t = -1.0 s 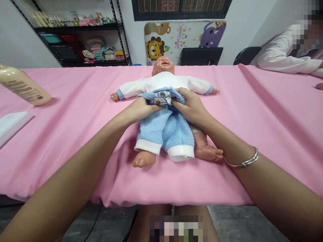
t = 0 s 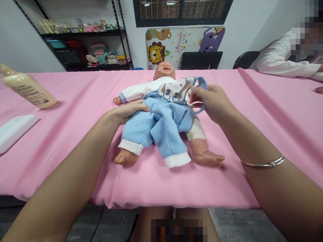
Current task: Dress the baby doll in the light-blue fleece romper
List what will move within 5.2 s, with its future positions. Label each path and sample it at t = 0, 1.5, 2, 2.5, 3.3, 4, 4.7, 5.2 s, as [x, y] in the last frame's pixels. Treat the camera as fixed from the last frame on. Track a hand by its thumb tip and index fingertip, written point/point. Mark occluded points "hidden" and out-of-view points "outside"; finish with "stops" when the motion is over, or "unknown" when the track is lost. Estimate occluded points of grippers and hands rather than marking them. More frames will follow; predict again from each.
baby doll in white top: [165, 91] hidden hidden [166, 97] stops
light-blue fleece romper: [160, 121] [172, 134] [169, 139] [174, 144] [166, 120] [172, 130] [168, 129] [170, 127]
left hand: [154, 111]/[154, 107] [168, 117]/[178, 113] [170, 122]/[177, 122] [187, 124]/[193, 121] [172, 92]/[172, 88] [179, 105]/[177, 103] [171, 98]/[166, 95] [176, 105]/[174, 101]

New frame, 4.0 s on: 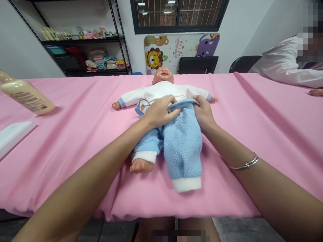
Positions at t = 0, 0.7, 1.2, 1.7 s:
left hand: [179, 110]/[176, 108] [170, 103]/[165, 100] [176, 110]/[173, 105] [177, 108]/[171, 99]
right hand: [189, 105]/[189, 102] [178, 107]/[177, 108] [186, 103]/[184, 105] unknown

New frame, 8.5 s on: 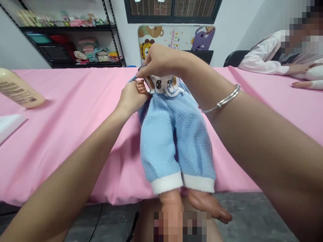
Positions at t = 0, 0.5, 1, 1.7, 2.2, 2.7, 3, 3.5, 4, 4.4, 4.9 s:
left hand: [148, 94]/[147, 90] [137, 79]/[137, 76] [110, 98]/[105, 93] [195, 93]/[199, 97] [186, 92]/[195, 82] [188, 91]/[194, 85] [185, 91]/[193, 84] [190, 86]/[195, 83] [194, 84]/[201, 74] [193, 85]/[196, 84] [191, 92]/[197, 85]
right hand: [137, 77]/[151, 75] [142, 71]/[144, 70] [155, 70]/[167, 73] [196, 87]/[198, 87] [198, 109]/[208, 92] [205, 95]/[216, 94] [224, 73]/[226, 74] [206, 79]/[209, 69] [193, 89]/[192, 72] [188, 93]/[183, 85] [193, 84]/[195, 88]

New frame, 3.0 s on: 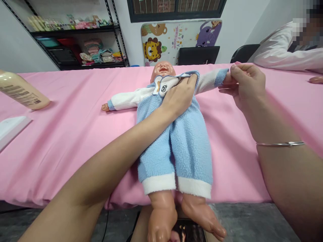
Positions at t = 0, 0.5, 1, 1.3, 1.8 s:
left hand: [186, 90]/[194, 83] [190, 85]/[196, 82] [195, 82]/[203, 71] [194, 83]/[197, 82] [192, 92]/[199, 84]
right hand: [228, 70]/[231, 70] [209, 77]/[212, 65] [194, 88]/[193, 70] [189, 93]/[184, 84] [194, 83]/[196, 87]

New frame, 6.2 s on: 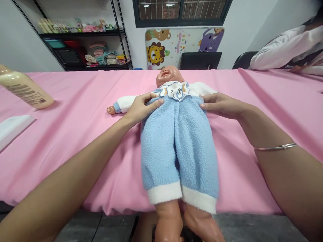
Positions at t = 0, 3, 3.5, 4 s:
baby doll in white top: [175, 113] [175, 103] [174, 104] [173, 106]
light-blue fleece romper: [177, 138] [179, 123] [177, 123] [176, 124]
left hand: [166, 101]/[160, 102] [151, 109]/[151, 104] [149, 107]/[148, 105] [144, 103]/[145, 99]

